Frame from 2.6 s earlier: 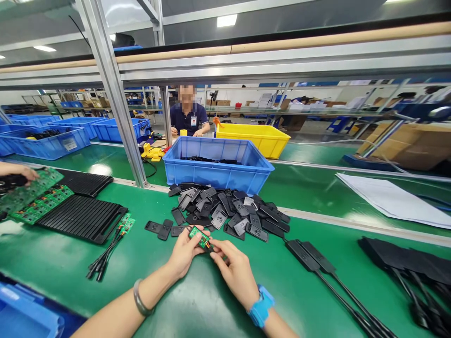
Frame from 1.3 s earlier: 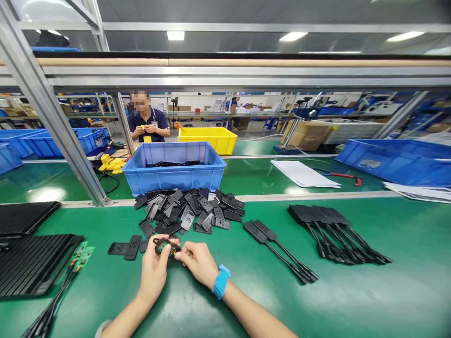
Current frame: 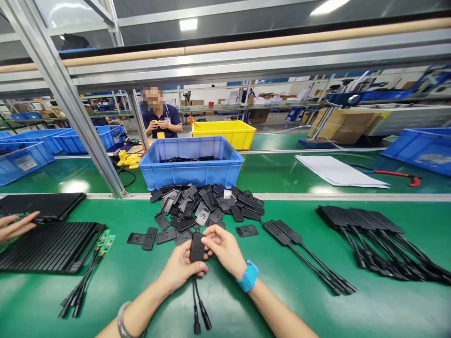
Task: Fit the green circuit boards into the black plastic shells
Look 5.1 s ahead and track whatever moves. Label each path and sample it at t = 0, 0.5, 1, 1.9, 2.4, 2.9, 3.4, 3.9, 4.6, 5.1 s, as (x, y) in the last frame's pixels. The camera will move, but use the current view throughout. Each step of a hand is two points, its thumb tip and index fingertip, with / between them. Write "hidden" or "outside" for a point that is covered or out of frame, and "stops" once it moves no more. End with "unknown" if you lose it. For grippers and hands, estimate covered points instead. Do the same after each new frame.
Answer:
green circuit board with two cables: hidden hidden hidden hidden hidden hidden (99, 247) (123, 221) (203, 223) (193, 234)
black plastic shell base: (197, 247) (199, 248) (256, 230) (271, 236) (321, 217) hidden hidden hidden hidden hidden
black plastic shell cover: (197, 246) (199, 247) (256, 229) (271, 235) (321, 216) (340, 216) hidden hidden hidden hidden
black cased unit with cables: (276, 233) (276, 233) (276, 233) (283, 230) (332, 214) (350, 213) hidden hidden hidden hidden
black cased unit with cables: (288, 231) (288, 231) (288, 231) (291, 230) (345, 213) (362, 212) hidden hidden hidden hidden
black plastic shell base: hidden hidden hidden hidden hidden hidden hidden hidden (163, 203) (192, 242)
left hand: (208, 266)/(206, 244) (207, 263)/(202, 235) (206, 270)/(209, 243) (206, 273)/(211, 258) unknown
right hand: (201, 237)/(204, 235) (198, 241)/(196, 233) (259, 240)/(255, 224) (261, 241)/(277, 220) (313, 222)/(328, 212) (354, 213)/(378, 208) (221, 234)/(216, 218) (191, 255)/(184, 250) (211, 234)/(206, 228) (206, 241)/(202, 236)

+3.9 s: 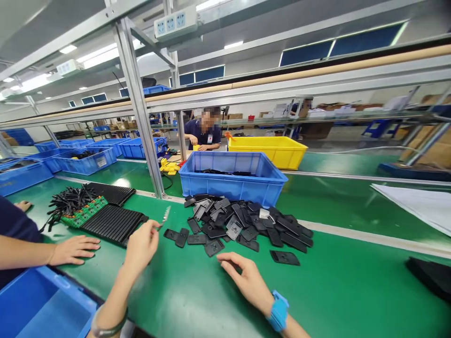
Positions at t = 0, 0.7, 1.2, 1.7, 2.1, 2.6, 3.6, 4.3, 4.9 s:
green circuit board with two cables: (166, 215) (236, 234) (224, 242) (221, 247) (219, 247) (223, 245) (220, 248) stops
black plastic shell base: hidden (197, 208) (222, 250) (216, 242) (218, 243) (219, 241) (221, 244) (219, 244) (217, 244)
left hand: (158, 233)/(161, 229) (204, 215)/(200, 206) (224, 247)/(223, 235) (225, 248)/(224, 238) (222, 243)/(222, 238) (224, 247)/(221, 236) (223, 245)/(223, 236) (224, 248)/(224, 235) (222, 244)/(222, 241)
right hand: (221, 260)/(214, 256) (244, 246)/(239, 241) (237, 252)/(233, 247) (235, 257)/(227, 250) (231, 259)/(224, 255) (237, 257)/(232, 256) (229, 258)/(229, 262) (234, 259)/(229, 260) (228, 258)/(226, 260)

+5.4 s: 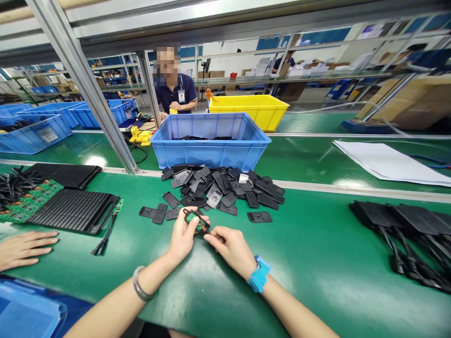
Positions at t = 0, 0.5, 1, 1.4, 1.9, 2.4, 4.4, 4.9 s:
green circuit board with two cables: (197, 222) (196, 221) (196, 222) (190, 214) (204, 219) (209, 223) hidden hidden
green circuit board with two cables: (118, 205) (118, 205) (118, 205) (118, 205) (118, 205) (118, 205) (116, 208) (233, 208)
black plastic shell base: (195, 217) (196, 217) (195, 217) (188, 209) (203, 213) (210, 229) (293, 226) (293, 226)
black plastic shell cover: (259, 217) (259, 217) (259, 217) (251, 213) (242, 208) (214, 231) (293, 225) (293, 225)
left hand: (200, 217)/(196, 210) (198, 216)/(195, 211) (197, 218)/(195, 214) (196, 211)/(196, 212) (214, 230)/(207, 213) (222, 251)/(219, 229) (112, 227)/(112, 223) (184, 199)/(188, 193)
right hand: (205, 235)/(213, 244) (205, 231)/(209, 242) (205, 228)/(208, 240) (230, 218)/(239, 218) (245, 207)/(241, 205) (219, 221)/(213, 215) (225, 228)/(219, 221) (226, 215)/(215, 211)

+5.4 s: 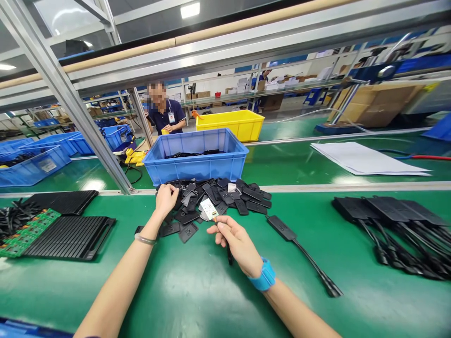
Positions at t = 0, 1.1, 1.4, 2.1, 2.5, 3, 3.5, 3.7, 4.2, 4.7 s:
green circuit board with two cables: (209, 209) (191, 226) (188, 228) (188, 232) (186, 230) (185, 225) (193, 226) (195, 227) hidden hidden
black plastic shell base: (173, 191) (191, 230) (189, 225) (191, 226) (188, 225) (185, 220) (194, 220) (196, 221) (199, 235) (205, 234)
black plastic shell cover: hidden hidden hidden hidden hidden hidden (214, 217) (219, 212) (201, 234) (206, 233)
left hand: (178, 189)/(177, 193) (196, 231)/(193, 215) (192, 224)/(193, 218) (194, 228)/(191, 223) (192, 227)/(189, 223) (192, 224)/(192, 219) (206, 238)/(200, 222) (206, 239)/(204, 226) (211, 249)/(206, 233) (213, 254)/(210, 233)
right hand: (217, 221)/(213, 221) (208, 235)/(203, 232) (203, 238)/(202, 233) (198, 242)/(202, 250) (198, 239)/(204, 248) (201, 234)/(200, 218) (218, 224)/(215, 214) (224, 219)/(220, 204) (210, 236)/(203, 216) (210, 230)/(210, 225)

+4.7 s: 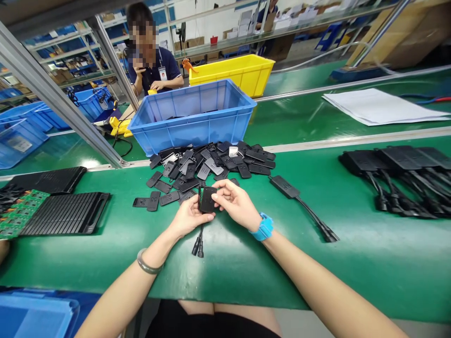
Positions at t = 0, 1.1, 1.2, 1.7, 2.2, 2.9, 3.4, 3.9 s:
black plastic shell base: (285, 187) (285, 187) (285, 187) (285, 187) (282, 183) (387, 154) (385, 155) (383, 155)
black plastic shell cover: (285, 186) (285, 186) (285, 186) (285, 186) (282, 182) (388, 153) (387, 153) (384, 154)
black plastic shell base: (206, 200) (207, 205) (205, 199) (238, 187) (271, 188) (368, 158) stops
black plastic shell cover: (208, 199) (207, 204) (205, 198) (238, 186) (271, 187) (369, 156) stops
left hand: (216, 219)/(212, 198) (218, 213)/(214, 199) (217, 212)/(212, 194) (219, 223)/(212, 191) (217, 223)/(216, 199) (215, 218)/(217, 203) (216, 220)/(218, 208) unknown
right hand: (212, 196)/(212, 191) (211, 191)/(210, 201) (208, 194)/(206, 192) (244, 194)/(243, 184) (274, 196)/(289, 179) (364, 160)/(392, 153) (352, 161)/(409, 146) (355, 160)/(402, 144)

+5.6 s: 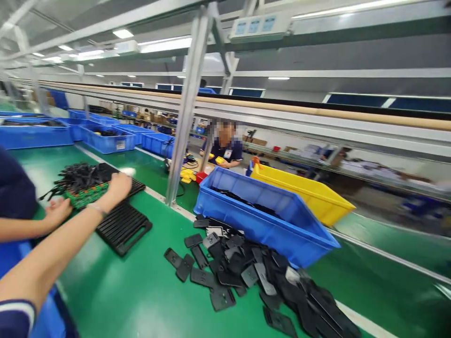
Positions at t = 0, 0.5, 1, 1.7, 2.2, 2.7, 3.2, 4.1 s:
panel of green circuit boards with cables: hidden (100, 184) (190, 200) (253, 318) (252, 311) (250, 318) (251, 325) (262, 326)

